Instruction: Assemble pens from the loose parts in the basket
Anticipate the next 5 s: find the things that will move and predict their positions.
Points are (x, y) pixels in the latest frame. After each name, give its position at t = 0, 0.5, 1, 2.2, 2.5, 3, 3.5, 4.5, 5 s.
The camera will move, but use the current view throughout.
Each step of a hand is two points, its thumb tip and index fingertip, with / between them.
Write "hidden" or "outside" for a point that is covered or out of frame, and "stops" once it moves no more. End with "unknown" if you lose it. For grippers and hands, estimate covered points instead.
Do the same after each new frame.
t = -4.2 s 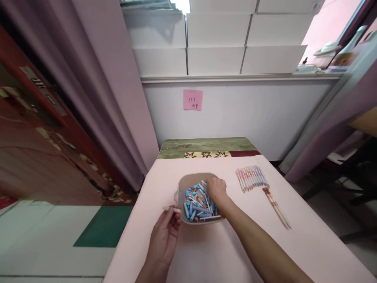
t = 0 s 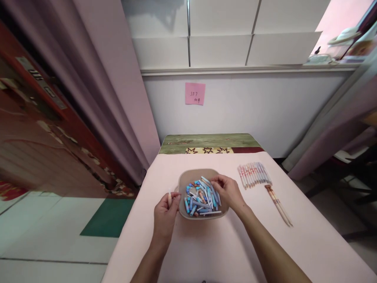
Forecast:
cream pen barrel: (170, 200) (172, 200) (174, 200) (191, 189) (196, 186) (192, 191) (190, 192) (189, 194) (190, 196)
small white pen plunger: hidden hidden hidden (234, 182) (220, 179) (216, 176) (214, 182) (212, 186) (211, 187)
left hand: (181, 196)/(181, 197) (183, 199)/(183, 199) (184, 200)/(184, 202) (208, 194)/(206, 193) (211, 187)/(210, 186) (210, 190)/(208, 188) (208, 191)/(206, 187) stops
right hand: (213, 183)/(210, 183) (202, 188)/(201, 188) (198, 190)/(199, 189) (235, 180)/(235, 185) (225, 176)/(224, 180) (220, 175)/(219, 177) (217, 181)/(216, 183) (215, 187)/(214, 188) (214, 187)/(212, 182)

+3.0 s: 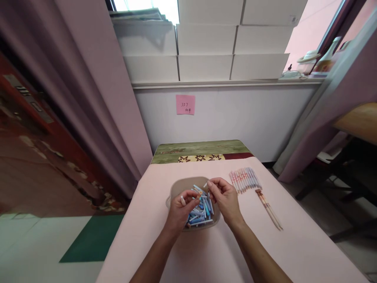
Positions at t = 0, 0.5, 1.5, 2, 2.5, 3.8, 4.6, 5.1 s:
cream pen barrel: (183, 201) (181, 202) (179, 204) (181, 206) (180, 206) (183, 210) (184, 196) (195, 200)
orange patterned upper pen barrel: (197, 197) (198, 197) (195, 198) (196, 200) (196, 199) (200, 198) (215, 199) (218, 200)
small white pen plunger: (206, 185) (203, 191) (201, 195) (200, 195) hidden hidden hidden hidden
left hand: (200, 200)/(199, 197) (199, 200)/(197, 196) (198, 200)/(196, 197) (198, 202)/(197, 199) (198, 202)/(196, 199) (202, 206)/(200, 204) (184, 204)/(184, 199) (192, 207)/(190, 203)
right hand: (209, 183)/(209, 185) (205, 190)/(205, 192) (204, 195)/(203, 196) (203, 196)/(201, 191) (207, 190)/(207, 188) (200, 203)/(200, 199) (216, 194)/(208, 193) (218, 201)/(217, 199)

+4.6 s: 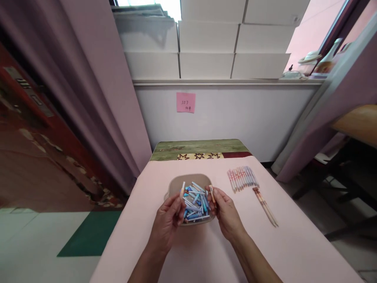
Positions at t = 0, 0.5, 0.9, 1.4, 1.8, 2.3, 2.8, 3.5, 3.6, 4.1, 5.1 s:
cream pen barrel: (182, 191) (193, 195) (199, 194) (203, 198) (190, 190) (189, 192) (186, 196) (186, 199) (186, 199) (186, 199) (201, 216)
orange patterned upper pen barrel: (212, 194) (215, 195) (216, 195) (217, 197) (208, 198) (211, 201) (206, 205) (203, 208) (201, 207) (204, 208) (192, 200)
left hand: (182, 199)/(182, 194) (190, 202)/(187, 198) (192, 197)/(190, 198) (198, 197)/(197, 199) (196, 190)/(193, 190) (196, 193)/(195, 192) (194, 197)/(194, 195) (194, 202)/(194, 200) (193, 201)/(193, 199) (193, 200)/(193, 198) (198, 205)/(197, 206)
right hand: (213, 189)/(206, 189) (216, 197)/(214, 195) (219, 196)/(216, 195) (218, 197)/(215, 197) (212, 200)/(211, 200) (209, 203)/(210, 201) (203, 207)/(204, 202) (199, 208)/(201, 214) (198, 208)/(200, 212) (198, 206)/(200, 210) (199, 223)/(203, 225)

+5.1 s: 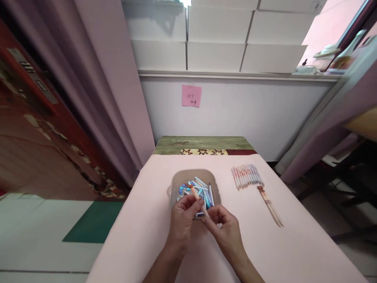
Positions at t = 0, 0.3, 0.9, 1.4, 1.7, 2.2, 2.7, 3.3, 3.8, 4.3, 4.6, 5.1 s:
cream pen barrel: (204, 211) (202, 210) (194, 222) (196, 217) (196, 219) (160, 206) (178, 217) (178, 211) (197, 210) (205, 214) (207, 210) (221, 210)
orange patterned upper pen barrel: (196, 194) (195, 194) (188, 207) (190, 199) (190, 202) (156, 185) (181, 195) (182, 194) (200, 196) (206, 199) (200, 197) (214, 195)
brown pen topper: hidden hidden hidden hidden hidden hidden hidden (187, 183) (202, 181) (206, 187) (195, 185) (209, 182)
left hand: (202, 199)/(201, 200) (202, 200)/(203, 202) (191, 199)/(189, 197) (194, 204)/(193, 203) (197, 207)/(196, 208) (163, 193)/(165, 191) (182, 204)/(184, 202) (182, 207)/(183, 202) (200, 209)/(201, 206) (209, 214)/(208, 207) (210, 211)/(206, 202) (219, 214)/(211, 201)
right hand: (203, 217)/(207, 220) (204, 217)/(202, 219) (194, 228)/(196, 233) (195, 222)/(191, 228) (193, 227)/(195, 228) (207, 206)/(205, 203) (189, 185)/(190, 185) (189, 178)/(189, 179) (206, 181)/(201, 181) (211, 189)/(206, 187) (213, 215)/(214, 214) (227, 219)/(226, 218)

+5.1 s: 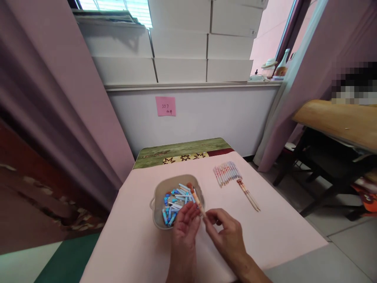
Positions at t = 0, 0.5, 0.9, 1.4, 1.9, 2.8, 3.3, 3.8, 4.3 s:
cream pen barrel: (203, 211) (246, 197) (247, 197) (248, 202) stops
orange patterned upper pen barrel: (196, 198) (240, 188) stops
brown pen topper: (190, 187) (236, 181) stops
cream pen barrel: hidden hidden hidden hidden hidden hidden (172, 178) (168, 177) (151, 185)
left hand: (198, 215)/(191, 204) (185, 216)/(182, 210) (164, 217)/(148, 209) unknown
right hand: (208, 218)/(208, 217) (250, 202)/(249, 206) (251, 201)/(251, 204) (212, 198)/(211, 196) (196, 180)/(195, 179) (180, 178)/(180, 179) (175, 176)/(177, 176) (167, 178)/(169, 180) (178, 183)/(178, 184)

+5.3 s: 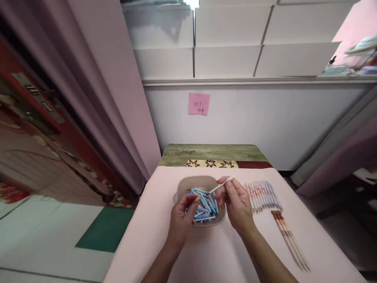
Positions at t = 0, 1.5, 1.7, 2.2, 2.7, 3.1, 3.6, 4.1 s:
cream pen barrel: (196, 200) (183, 200) (169, 198) (156, 198) (163, 199) (163, 202) (175, 202) (167, 203)
orange patterned upper pen barrel: hidden hidden hidden hidden (192, 218) (191, 209) (186, 200) (172, 199)
left hand: (199, 202)/(199, 199) (186, 198)/(185, 195) (168, 195)/(169, 192) (161, 199)/(161, 198) (171, 201)/(170, 200) (174, 202)/(172, 202) (188, 202)/(187, 199) (179, 202)/(178, 198)
right hand: (227, 182)/(218, 183) (226, 182)/(220, 180) (217, 192)/(215, 193) (197, 197)/(194, 198) (203, 206)/(199, 205) (190, 208)/(194, 211) (193, 204)/(192, 203) unknown

